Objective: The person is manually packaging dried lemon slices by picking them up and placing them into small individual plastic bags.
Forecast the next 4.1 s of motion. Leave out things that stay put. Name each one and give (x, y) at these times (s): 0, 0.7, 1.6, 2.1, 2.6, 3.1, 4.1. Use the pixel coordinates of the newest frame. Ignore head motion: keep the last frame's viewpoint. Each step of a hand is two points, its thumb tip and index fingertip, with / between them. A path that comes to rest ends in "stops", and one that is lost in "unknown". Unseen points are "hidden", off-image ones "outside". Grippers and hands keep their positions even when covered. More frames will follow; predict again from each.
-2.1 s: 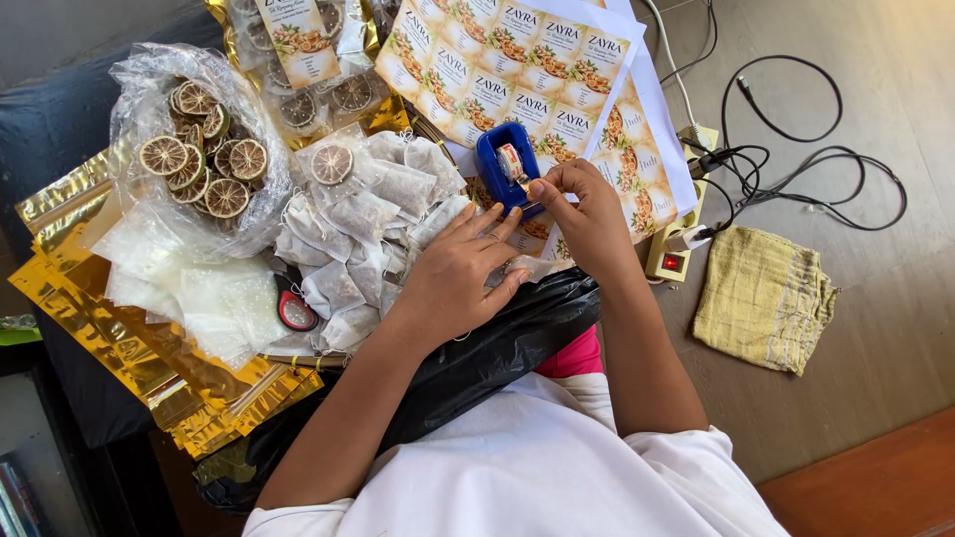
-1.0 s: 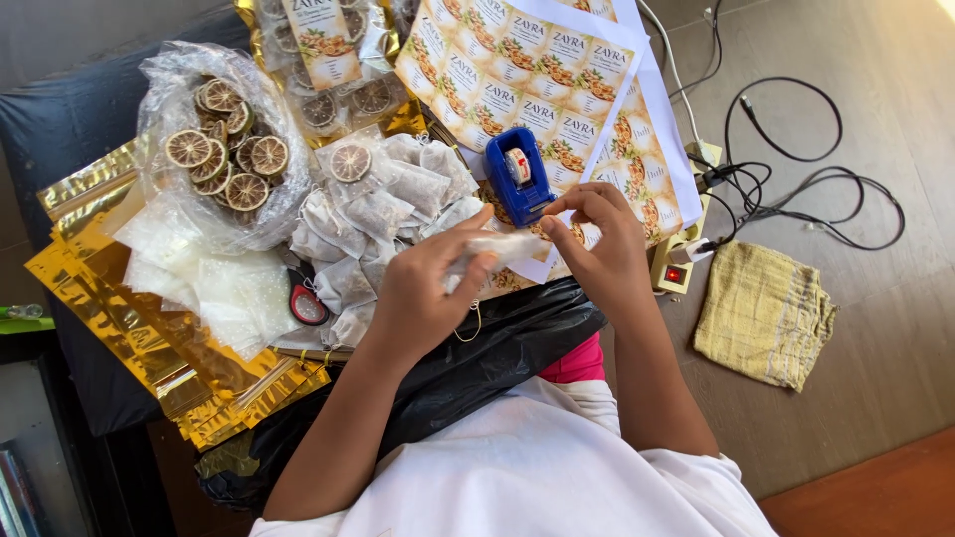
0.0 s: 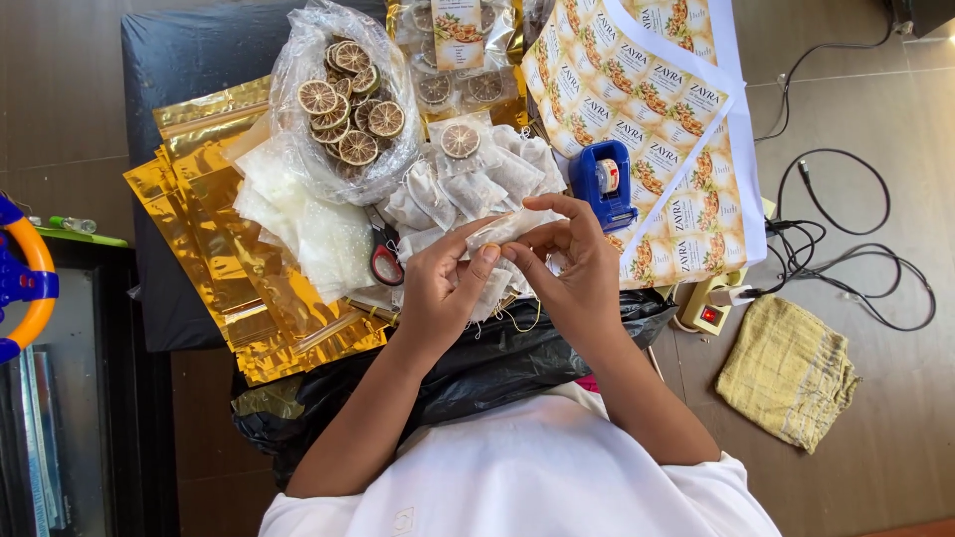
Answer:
filled clear sachet with lemon slice: (507, 230) (477, 197) (482, 201) (462, 148) stops
left hand: (491, 248)/(500, 222) (473, 276)/(446, 185) (444, 244)/(416, 190) (362, 238)/(344, 202) (274, 244)/(287, 219) (318, 250)/(302, 216) (331, 261)/(295, 204)
right hand: (502, 249)/(530, 202) (492, 218)/(488, 188) (491, 196)/(492, 198) (467, 144)/(499, 108) (370, 265)/(364, 238) (350, 258)/(341, 232) (353, 263)/(342, 230)

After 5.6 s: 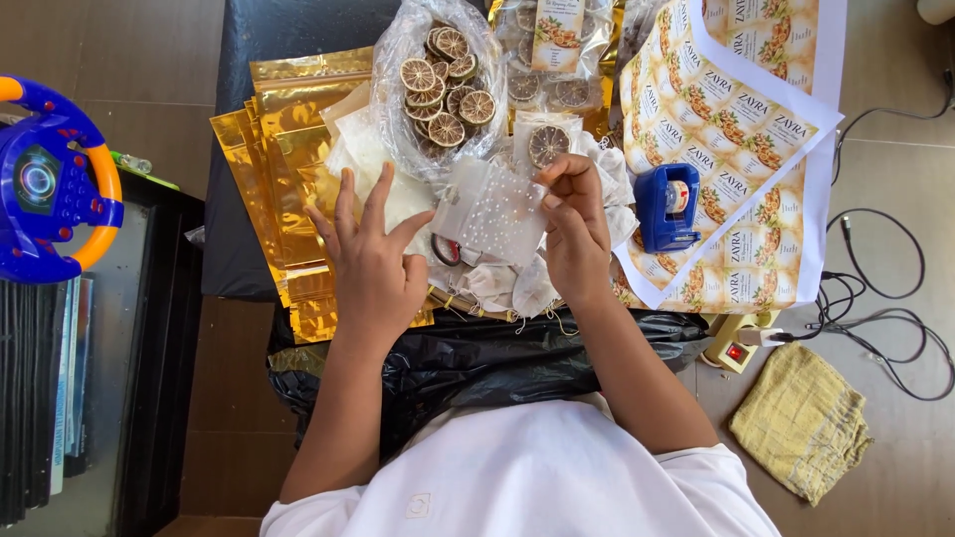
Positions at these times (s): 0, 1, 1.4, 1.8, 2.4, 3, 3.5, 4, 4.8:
small clear dotted plastic bag: (491, 210) (495, 218) (524, 226) (478, 225) (481, 221) (496, 227) stops
white tea bag: (534, 288) (534, 288) (534, 288) (534, 288) (534, 258) (546, 218) (535, 222) (522, 230) (509, 227)
left hand: (405, 255)/(433, 223) (515, 227)/(526, 213) (524, 241)/(518, 233) (473, 204)/(467, 210) (479, 216)/(475, 215) (504, 227)/(493, 228) (500, 229)/(489, 233) (505, 225)/(501, 221) (507, 237)/(500, 215)
right hand: (553, 203)/(555, 176) (519, 271)/(527, 227) (555, 228)/(575, 190) (557, 263)/(542, 251) (551, 258)/(542, 245) (563, 222)/(575, 209) (554, 219)/(574, 215) (555, 233)/(543, 216) (557, 220)/(544, 206)

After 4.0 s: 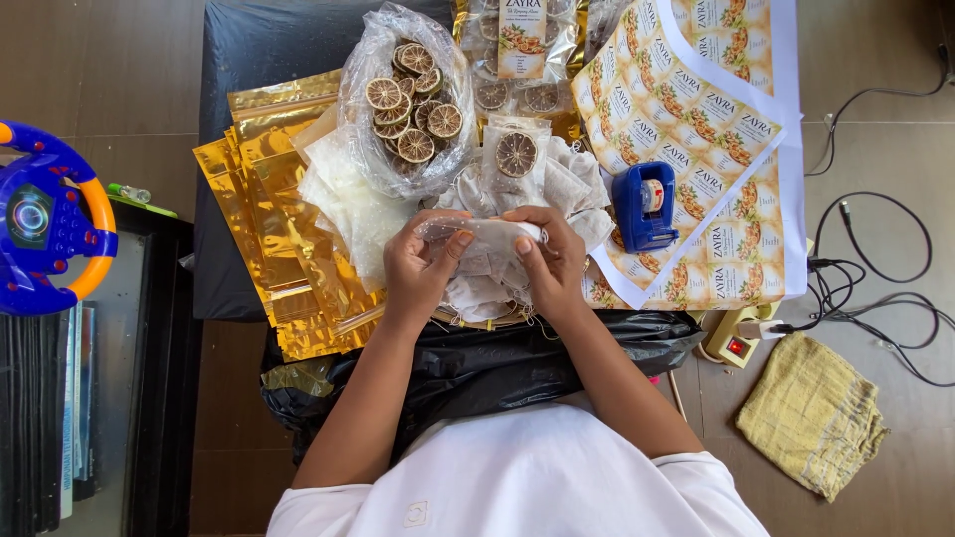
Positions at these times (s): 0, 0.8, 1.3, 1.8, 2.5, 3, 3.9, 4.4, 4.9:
small clear dotted plastic bag: (475, 234) (471, 231) (466, 228) (469, 231) (467, 242) (465, 243) (444, 242) (435, 226) (463, 220)
white tea bag: (495, 234) (483, 231) (457, 227) (459, 233) (465, 245) (463, 248) (453, 247) (443, 232) (459, 225)
dried lemon slice: (443, 121) (443, 121) (443, 121) (443, 121) (443, 121) (443, 121) (424, 114) (497, 196) (496, 225)
left hand: (471, 231)/(468, 226) (474, 242)/(466, 221) (468, 242)/(459, 221) (474, 245)/(468, 222) (463, 243)/(454, 232) (458, 242)/(450, 232) (459, 241)/(449, 230) (446, 228)/(437, 216) (453, 234)/(444, 200)
right hand: (521, 235)/(511, 219) (526, 222)/(512, 209) (502, 268)/(477, 225) (494, 235)/(480, 236) (504, 249)/(491, 218) (518, 231)/(507, 179) (437, 132)/(433, 113) (507, 189)/(494, 188) (475, 232)/(485, 226)

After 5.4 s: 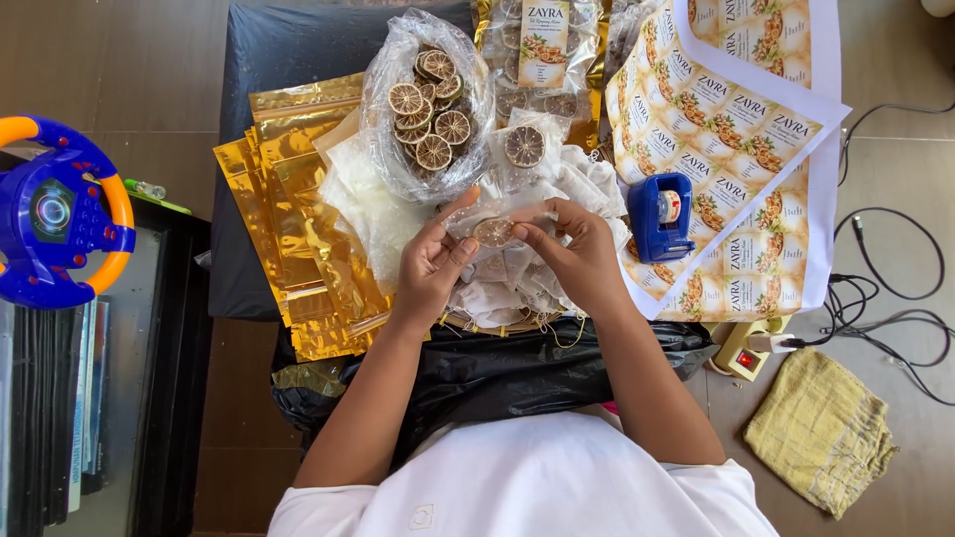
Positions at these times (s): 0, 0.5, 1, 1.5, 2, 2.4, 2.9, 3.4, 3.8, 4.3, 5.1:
small clear dotted plastic bag: (495, 222) (498, 226) (500, 229) (490, 223) (497, 243) (500, 241) (504, 241) (508, 238) (513, 254) stops
white tea bag: (486, 228) (490, 232) (495, 239) (493, 240) (497, 252) (500, 253) (503, 253) stops
left hand: (473, 244)/(470, 198) (477, 244)/(469, 186) (514, 260)/(493, 215) (487, 243)/(494, 239) (488, 240)/(489, 233) (482, 240)/(486, 241) (490, 239)/(491, 247) (486, 242)/(489, 233) (488, 246)/(496, 250) (503, 261)/(484, 258) (499, 259)/(493, 225)
right hand: (509, 229)/(511, 225) (508, 237)/(509, 228) (520, 235)/(542, 206) (506, 246)/(534, 200) (513, 244)/(521, 230) (526, 237)/(527, 236) (525, 239)/(525, 234) (530, 237)/(528, 230) (541, 235)/(535, 240) (543, 235)/(532, 249) (692, 210)/(690, 205)

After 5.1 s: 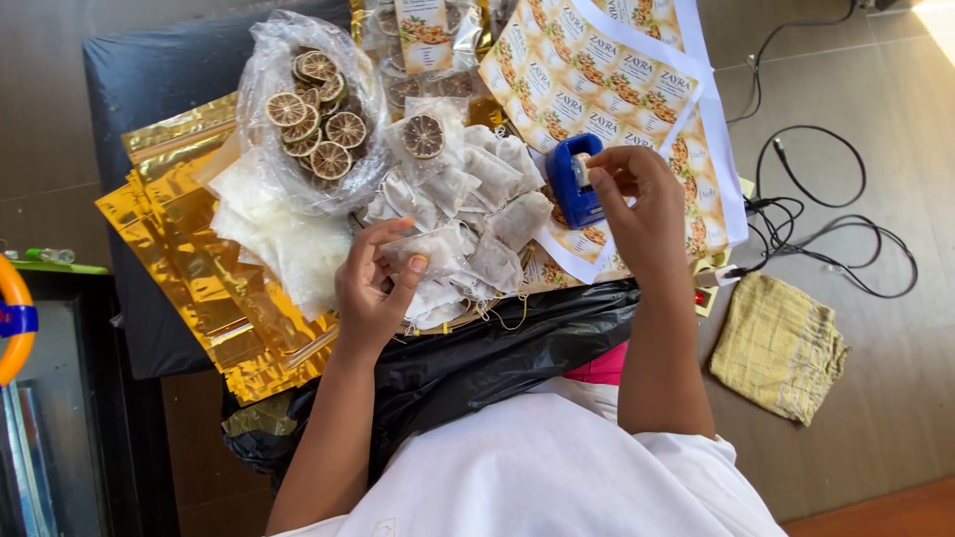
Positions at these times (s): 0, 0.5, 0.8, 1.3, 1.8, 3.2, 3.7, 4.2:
small clear dotted plastic bag: (422, 251) (519, 270) (588, 277) (585, 278) (587, 278) (426, 233) (434, 230) (424, 224)
white tea bag: (422, 252) (519, 270) (585, 277) (582, 277) (584, 278) (426, 233) (434, 230) (424, 224)
left hand: (414, 258)/(401, 223) (516, 272)/(521, 225) (586, 271)/(603, 217) (586, 275)/(596, 212) (586, 274)/(597, 212) (420, 243)/(410, 215) (428, 244)/(417, 217) (415, 248)/(405, 220)
right hand: (595, 168)/(593, 163) (607, 181)/(596, 199) (602, 186)/(601, 202) (612, 192)/(608, 212) (601, 207)/(605, 217) (468, 247)/(472, 219) (454, 246)/(472, 237) (435, 241)/(465, 220)

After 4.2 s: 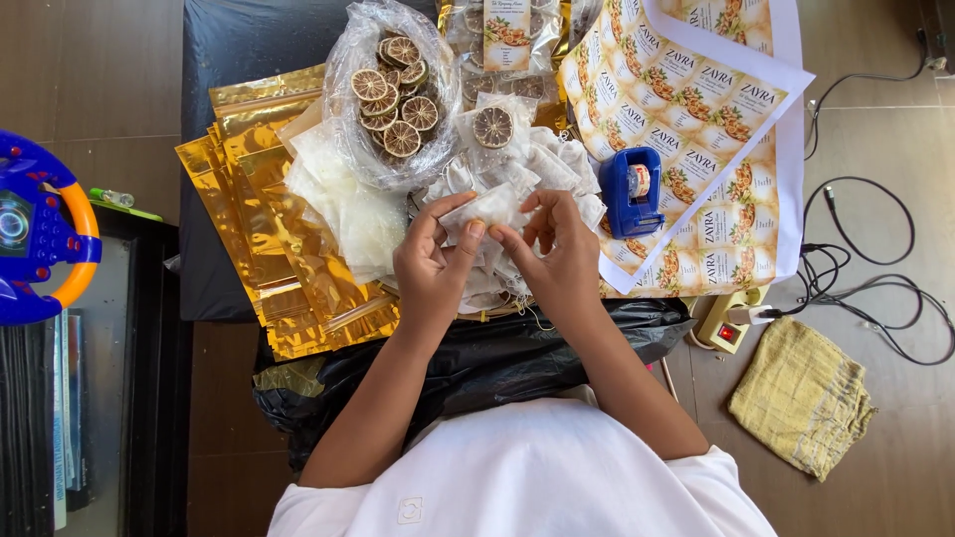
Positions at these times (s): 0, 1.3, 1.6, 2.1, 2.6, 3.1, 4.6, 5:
small clear dotted plastic bag: (486, 210) (477, 242) (476, 242) (476, 241) (473, 239) stops
white tea bag: (486, 210) (477, 246) (476, 247) (475, 246) (472, 244) stops
left hand: (475, 232)/(468, 204) (448, 220)/(473, 219) (436, 223)/(456, 198) (446, 221)/(449, 227) (440, 225)/(442, 226) (473, 238)/(464, 222) (448, 227)/(447, 237) (451, 227)/(447, 240)
right hand: (494, 229)/(526, 213) (500, 221)/(513, 241) (504, 220)/(515, 242) (501, 222)/(513, 241) (474, 247)/(502, 242) (487, 235)/(503, 233) (486, 237)/(504, 240) (487, 235)/(505, 242)

